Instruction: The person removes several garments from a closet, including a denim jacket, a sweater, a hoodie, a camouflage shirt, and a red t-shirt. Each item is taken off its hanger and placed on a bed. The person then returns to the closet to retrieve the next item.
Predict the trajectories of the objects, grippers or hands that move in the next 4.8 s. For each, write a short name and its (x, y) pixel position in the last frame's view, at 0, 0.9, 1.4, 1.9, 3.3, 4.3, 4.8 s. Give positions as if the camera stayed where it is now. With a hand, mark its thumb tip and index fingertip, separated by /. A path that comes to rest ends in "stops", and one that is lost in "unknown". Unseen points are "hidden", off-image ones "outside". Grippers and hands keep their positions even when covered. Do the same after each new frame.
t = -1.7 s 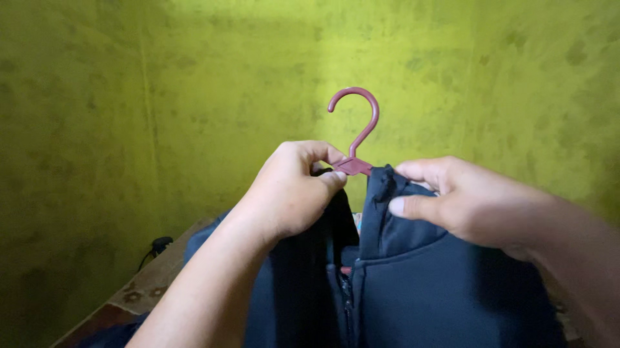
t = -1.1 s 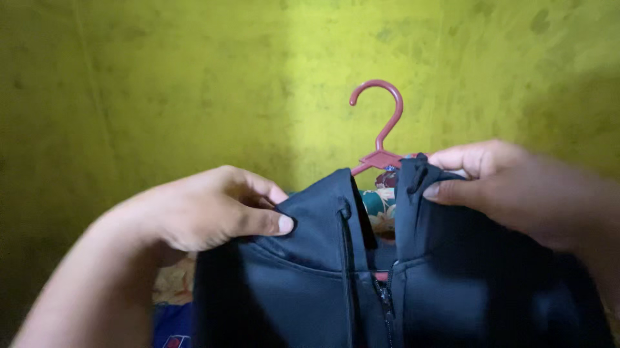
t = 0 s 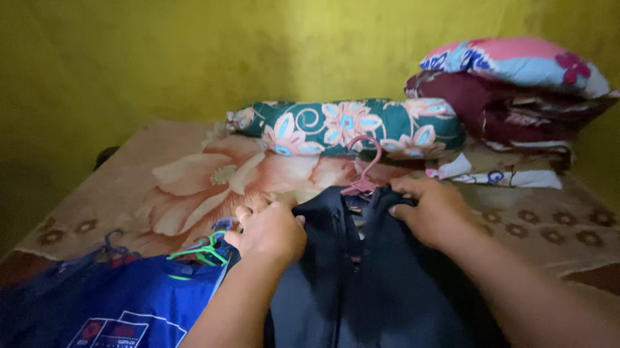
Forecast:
black zip hoodie on pink hanger: (363, 280) (348, 298) outside outside hidden hidden hidden
left hand: (302, 222)/(293, 204) (306, 225)/(282, 193) (206, 209)/(219, 200) outside/(17, 197) unknown
right hand: (388, 210)/(390, 186) (352, 208)/(357, 193) (238, 210)/(233, 205) (74, 204)/(69, 193) unknown

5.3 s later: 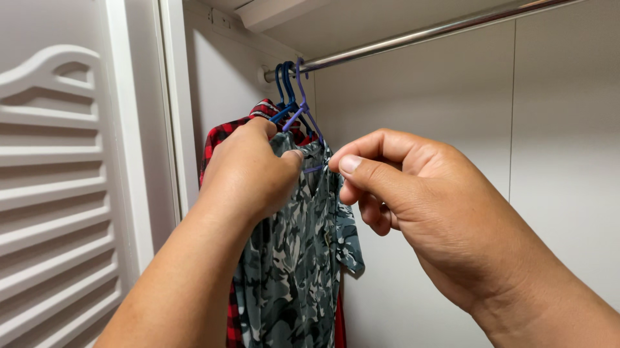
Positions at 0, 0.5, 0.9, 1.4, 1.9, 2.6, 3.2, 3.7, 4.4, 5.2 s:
camouflage shirt on purple hanger: (291, 251) (313, 241) (348, 246) outside hidden hidden hidden hidden hidden hidden
left hand: (296, 153)/(270, 134) (309, 140)/(306, 156) (325, 117)/(330, 157) (410, 226)/(413, 278) unknown
right hand: (347, 158)/(333, 176) (373, 165)/(360, 178) (444, 161)/(421, 183) outside/(604, 159) unknown

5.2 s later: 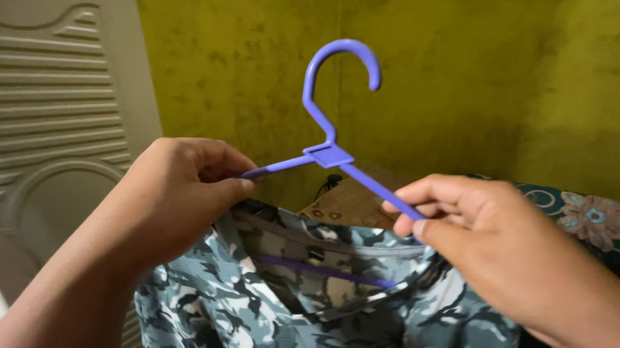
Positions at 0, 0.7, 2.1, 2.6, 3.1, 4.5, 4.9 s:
camouflage shirt on purple hanger: (325, 309) (415, 285) (420, 335) (424, 329) (444, 307) stops
left hand: (248, 187)/(251, 179) (363, 189)/(361, 184) (431, 286)/(430, 269) (450, 299)/(449, 289) (469, 272)/(469, 271) (455, 113)/(452, 122) (269, 115)/(280, 112)
right hand: (419, 229)/(402, 213) (477, 241)/(461, 227) (478, 322)/(477, 313) (479, 324)/(479, 317) (470, 281)/(462, 278) (472, 123)/(442, 125) (316, 109)/(288, 113)

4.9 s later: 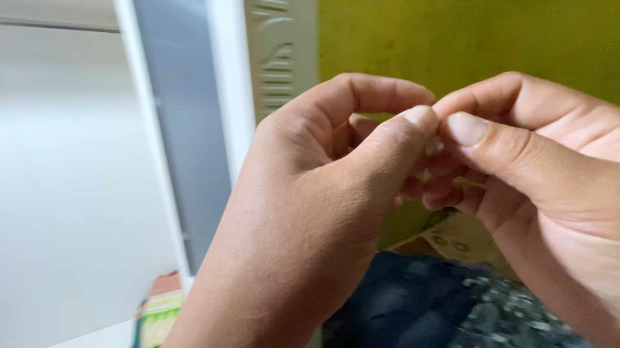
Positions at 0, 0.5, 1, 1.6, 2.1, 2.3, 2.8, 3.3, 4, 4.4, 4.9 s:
left hand: (426, 113)/(433, 115) outside/(48, 144) outside outside outside outside outside outside outside outside outside
right hand: (471, 115)/(437, 120) (133, 132)/(123, 146) outside outside outside outside outside outside outside outside outside

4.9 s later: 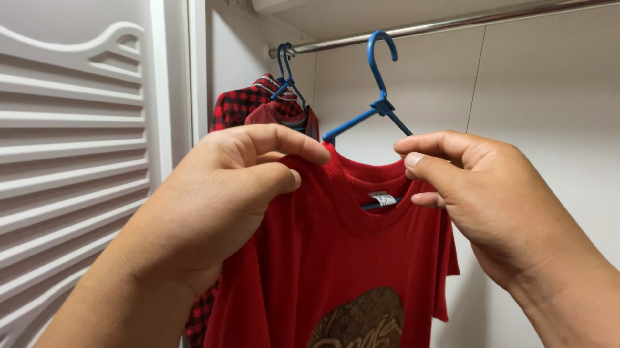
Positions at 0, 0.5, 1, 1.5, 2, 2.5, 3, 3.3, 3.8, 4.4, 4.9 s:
red printed t-shirt on blue hanger: (339, 276) outside hidden hidden hidden hidden hidden hidden hidden hidden hidden
left hand: (291, 187)/(322, 162) (167, 335)/(263, 288) outside unknown
right hand: (408, 156)/(396, 151) (448, 200)/(434, 188) (460, 241)/(441, 214) unknown

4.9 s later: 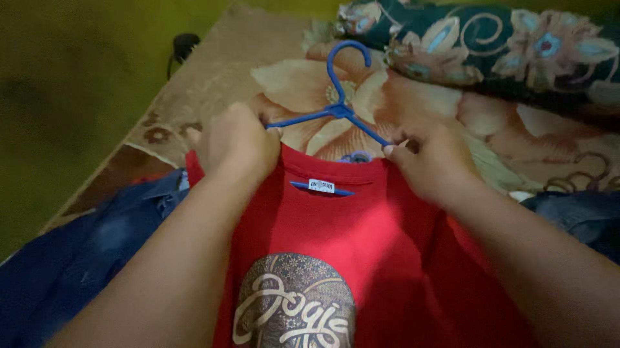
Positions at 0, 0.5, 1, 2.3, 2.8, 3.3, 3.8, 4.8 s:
red printed t-shirt on blue hanger: (329, 266) (348, 260) (337, 258) hidden hidden hidden hidden hidden
left hand: (275, 134)/(260, 127) (329, 167)/(331, 154) (339, 207)/(345, 195) unknown
right hand: (387, 150)/(392, 148) (404, 199)/(402, 188) (372, 215)/(373, 204) unknown

